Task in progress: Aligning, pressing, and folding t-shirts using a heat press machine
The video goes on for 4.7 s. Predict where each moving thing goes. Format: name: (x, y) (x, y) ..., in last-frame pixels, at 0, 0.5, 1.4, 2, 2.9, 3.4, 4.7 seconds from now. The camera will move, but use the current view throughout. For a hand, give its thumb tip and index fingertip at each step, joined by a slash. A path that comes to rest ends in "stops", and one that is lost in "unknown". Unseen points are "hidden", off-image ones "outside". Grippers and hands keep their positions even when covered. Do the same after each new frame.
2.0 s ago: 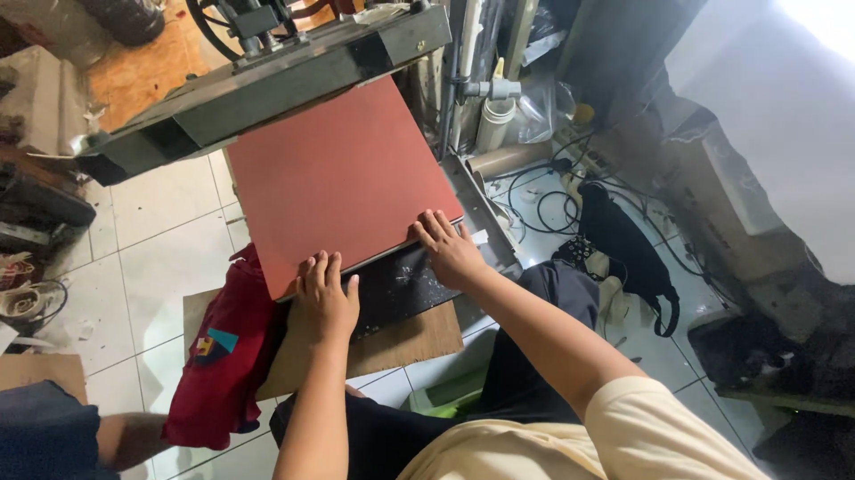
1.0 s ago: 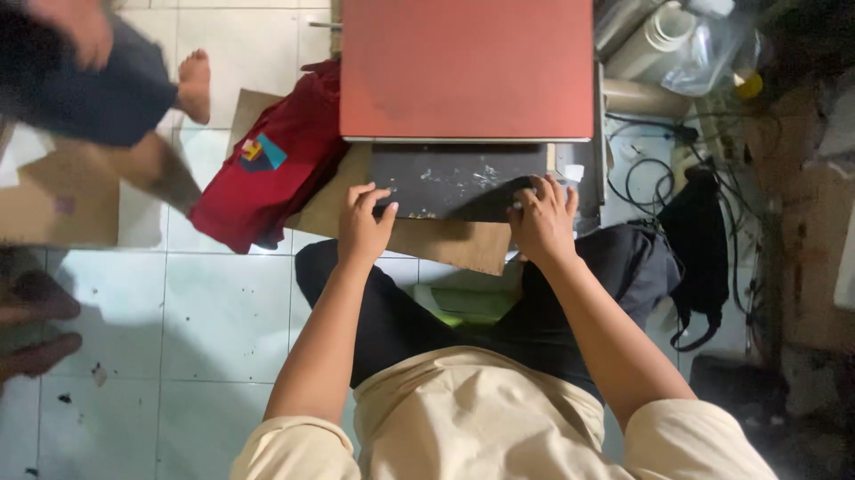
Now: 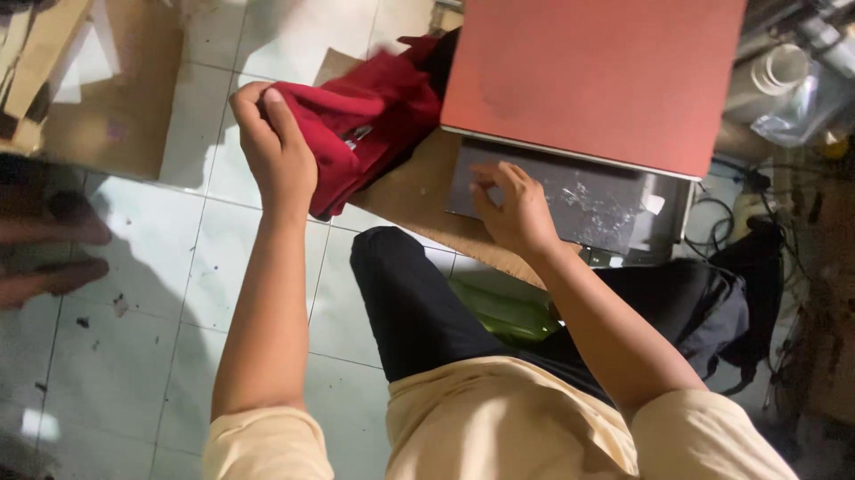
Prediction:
red t-shirt with colorful bull print: (350, 127) (506, 188) (587, 39) (570, 130) (570, 130) (570, 130) (571, 152)
sliding heat press platen with reddish pad and black handle plate: (588, 69) (588, 69) (588, 69) (574, 37) (573, 94) (604, 69) (604, 69)
left hand: (277, 100)/(280, 92) (511, 109)/(508, 123) (476, 106)/(481, 90) (447, 160)/(425, 157) (443, 218)/(417, 214) (454, 217)/(454, 221) (498, 69)/(495, 58)
right hand: (477, 192)/(476, 172) (528, 221)/(518, 123) (643, 142)/(653, 122) (589, 190)/(598, 199) (578, 249)/(593, 258) (609, 249)/(606, 252) (675, 149)/(682, 145)

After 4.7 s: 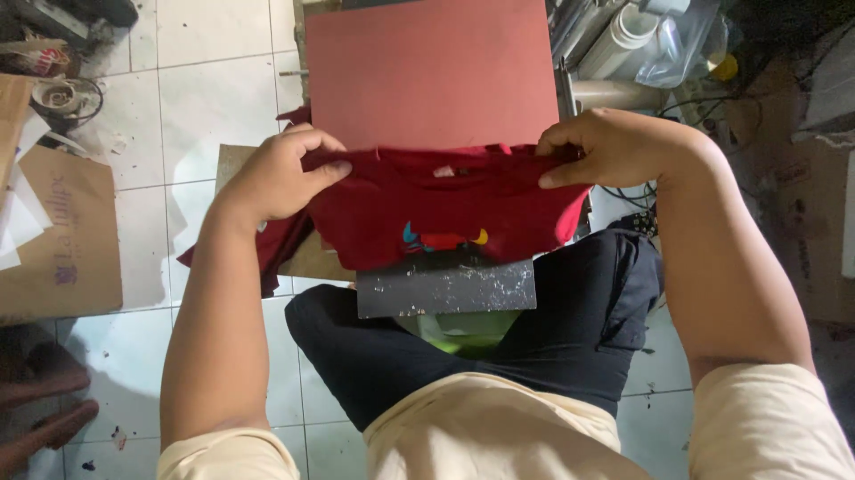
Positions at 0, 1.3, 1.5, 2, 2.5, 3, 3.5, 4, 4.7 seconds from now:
red t-shirt with colorful bull print: (445, 211) (436, 143) (435, 146) (430, 168) (435, 44) (434, 116) (439, 139) (438, 137) (442, 119)
left hand: (345, 162)/(341, 152) (340, 197)/(337, 195) (336, 194)/(336, 198) (279, 184)/(274, 158) (247, 105)/(191, 10) (322, 172)/(322, 177) (337, 210)/(326, 219) (329, 220)/(316, 230) (436, 202)/(412, 158)
right hand: (541, 175)/(550, 165) (546, 169)/(561, 165) (550, 166)/(558, 168) (586, 176)/(607, 117) (640, 71)/outside (544, 157)/(550, 149) (553, 183)/(568, 181) (552, 205)/(576, 199) (475, 186)/(489, 145)

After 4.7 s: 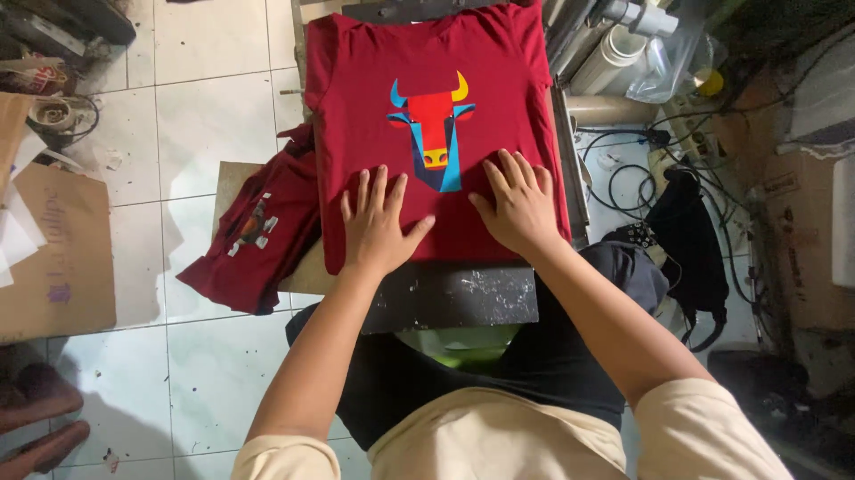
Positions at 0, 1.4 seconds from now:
left hand: (430, 217)/(405, 174) (338, 262)/(312, 252)
right hand: (468, 202)/(480, 161) (546, 245)/(565, 216)

